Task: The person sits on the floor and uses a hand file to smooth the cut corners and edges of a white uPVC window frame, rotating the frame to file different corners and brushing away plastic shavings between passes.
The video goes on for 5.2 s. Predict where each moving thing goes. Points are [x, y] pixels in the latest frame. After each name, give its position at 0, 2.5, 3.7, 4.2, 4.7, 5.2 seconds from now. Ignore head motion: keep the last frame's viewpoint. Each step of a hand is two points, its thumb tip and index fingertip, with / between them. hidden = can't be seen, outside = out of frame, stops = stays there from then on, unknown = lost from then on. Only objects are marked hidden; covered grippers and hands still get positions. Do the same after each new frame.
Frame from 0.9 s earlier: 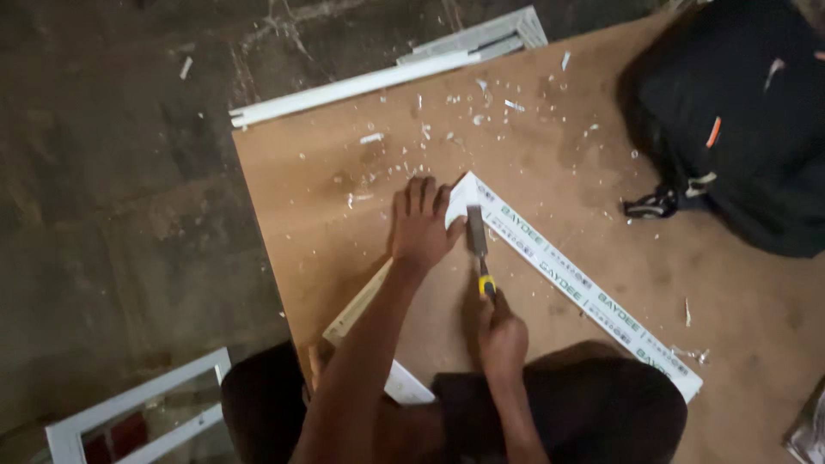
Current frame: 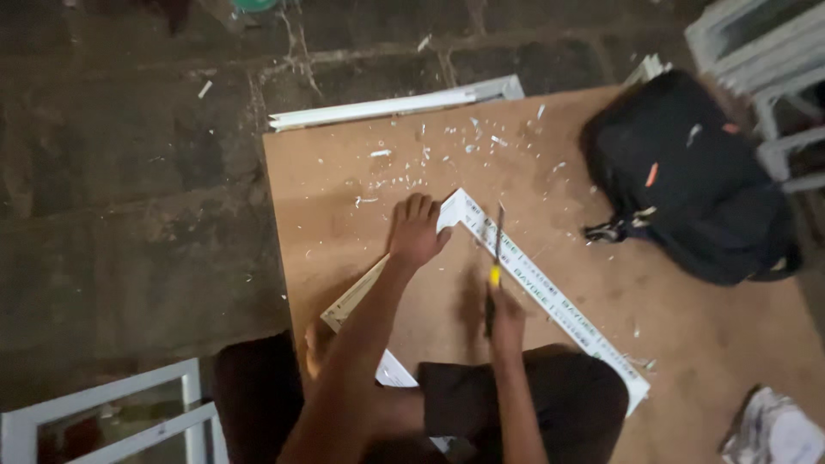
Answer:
yellow-handled chisel-like file: [496, 268] [581, 408] [496, 249] [524, 164] [491, 130] [488, 135]
white uPVC window frame with printed film: [541, 286] [513, 216] [501, 213] [523, 221] stops
left hand: [452, 229]/[437, 201] [439, 239]/[436, 189] [430, 263]/[426, 245] [433, 250]/[424, 216] stops
right hand: [497, 293]/[485, 298] [561, 440]/[564, 420] [484, 280]/[487, 252] [456, 177]/[453, 179] [442, 155]/[442, 162] [440, 158]/[440, 165]

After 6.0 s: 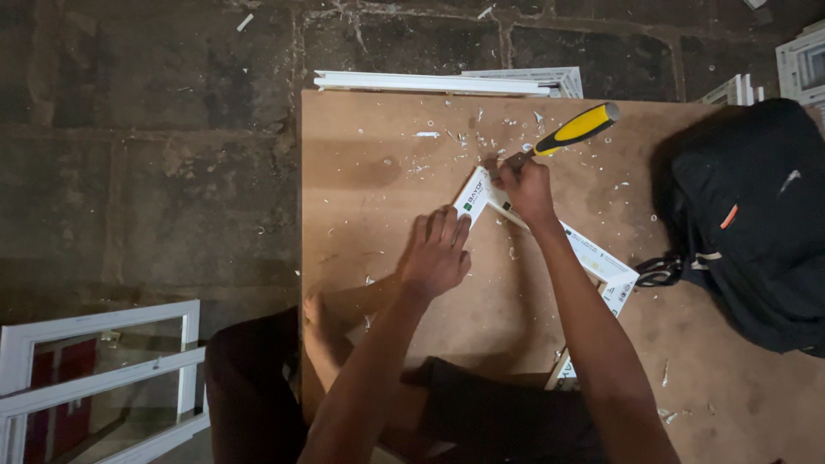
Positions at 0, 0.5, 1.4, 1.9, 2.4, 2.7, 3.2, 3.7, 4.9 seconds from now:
yellow-handled chisel-like file: [556, 139] [547, 147] [624, 279] [653, 267] [647, 262] [642, 260] stops
white uPVC window frame with printed film: [575, 242] [575, 242] [558, 238] [553, 236] [550, 233] [549, 232] [550, 232] [552, 233] [546, 228]
left hand: [466, 254]/[462, 216] [467, 254]/[462, 215] [497, 202]/[497, 185] [500, 206]/[491, 196] [495, 198]/[490, 176] [495, 190]/[489, 176] [499, 197]/[491, 180] [498, 202]/[494, 193] [473, 191]/[462, 164]
right hand: [494, 154]/[492, 158] [489, 159]/[492, 169] [557, 271]/[553, 272] [583, 251]/[577, 251] [578, 253]/[570, 252] stops

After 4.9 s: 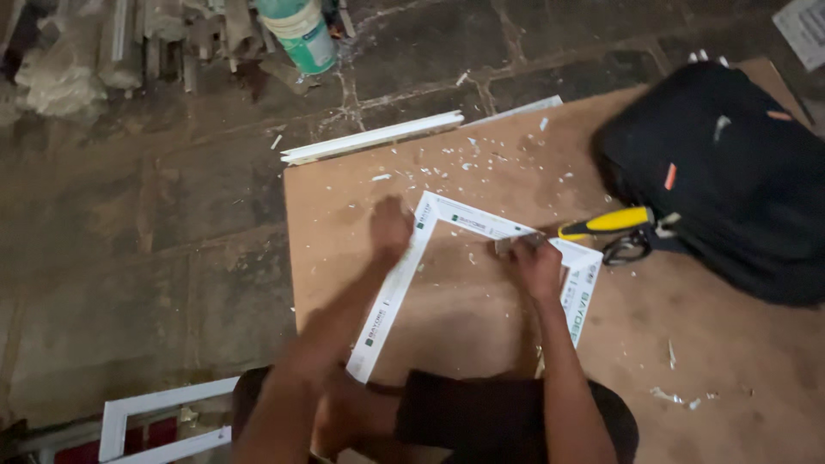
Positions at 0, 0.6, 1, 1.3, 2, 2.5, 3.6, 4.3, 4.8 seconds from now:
yellow-handled chisel-like file: [580, 229] [469, 149] [458, 148] [467, 170] [550, 268] [540, 260] [534, 253] [530, 249] [530, 248]
white uPVC window frame with printed film: [492, 226] [510, 227] [505, 226] stops
left hand: [416, 208]/[401, 188] [424, 240]/[422, 214] [425, 238]/[423, 215] [427, 237]/[423, 218] [419, 212]/[419, 204] [440, 213]/[431, 201] [439, 208]/[428, 201] [440, 209]/[432, 203] [440, 209]/[433, 206]
right hand: [513, 239]/[511, 241] [422, 175]/[420, 176] [416, 177]/[417, 181] [427, 197]/[433, 205] [489, 271]/[490, 270] [479, 260]/[479, 256] [472, 254]/[472, 251] stops

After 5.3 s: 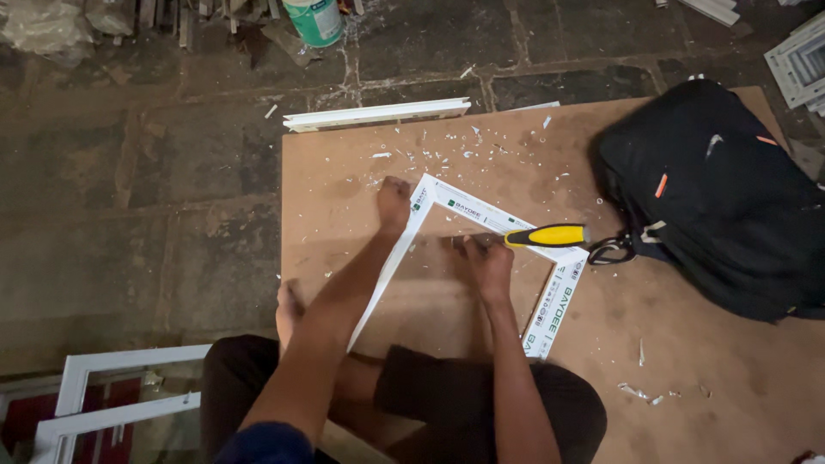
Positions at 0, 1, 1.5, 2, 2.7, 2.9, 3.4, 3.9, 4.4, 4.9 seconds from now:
yellow-handled chisel-like file: [521, 237] [519, 247] [518, 248] [518, 248] [517, 250] [517, 249] [516, 248] [516, 248] [515, 247] [487, 270]
left hand: [406, 170]/[403, 173] [405, 189]/[403, 193] [393, 186]/[399, 189] [391, 191]/[385, 178] [400, 194]/[402, 180] [397, 196]/[395, 179] [395, 197]/[392, 172] [400, 195]/[397, 179] [405, 200]/[390, 172] [429, 246]/[429, 239]
right hand: [466, 235]/[463, 240] [462, 235]/[464, 230] [462, 237]/[468, 232] [460, 237]/[465, 235] [461, 240]/[468, 236] [461, 241]/[468, 238] [460, 240]/[466, 235] [459, 240]/[466, 236] [458, 240]/[463, 236] [443, 248]/[435, 254]

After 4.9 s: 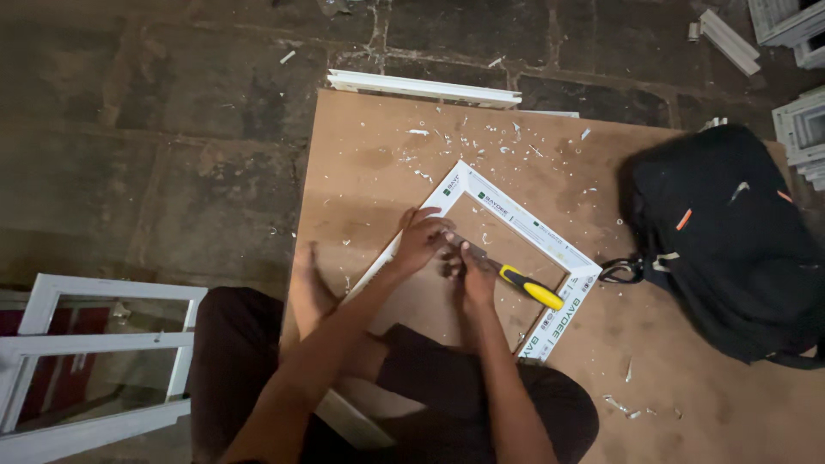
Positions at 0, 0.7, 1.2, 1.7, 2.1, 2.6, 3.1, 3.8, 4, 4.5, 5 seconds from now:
yellow-handled chisel-like file: [503, 271] [476, 250] [486, 244] [485, 239] [486, 241] [486, 242] [486, 240] [484, 241] [483, 240] [482, 239] [466, 206]
left hand: [450, 237]/[451, 230] [453, 197]/[440, 185] [465, 208]/[444, 182] [467, 211]/[441, 181] [470, 211]/[443, 180] [470, 213]/[443, 182] [471, 212]/[444, 181] [470, 214]/[443, 183] [470, 213]/[442, 182] [470, 213]/[443, 184] [462, 205]/[443, 179]
right hand: [464, 242]/[453, 246] [477, 276]/[491, 257] [492, 264]/[500, 257] [489, 259]/[498, 251] [492, 266]/[501, 258] [489, 262]/[500, 256] [490, 261]/[500, 253] [489, 262]/[500, 256] [488, 261]/[498, 255] [486, 260]/[496, 256] [471, 224]/[481, 219]

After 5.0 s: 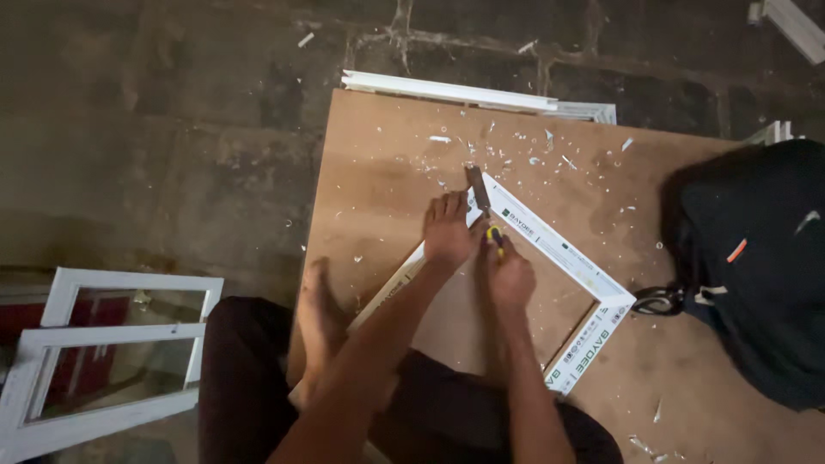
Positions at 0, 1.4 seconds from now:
yellow-handled chisel-like file: [489, 222] [511, 256]
right hand: [492, 243]/[503, 236] [516, 279]/[527, 272]

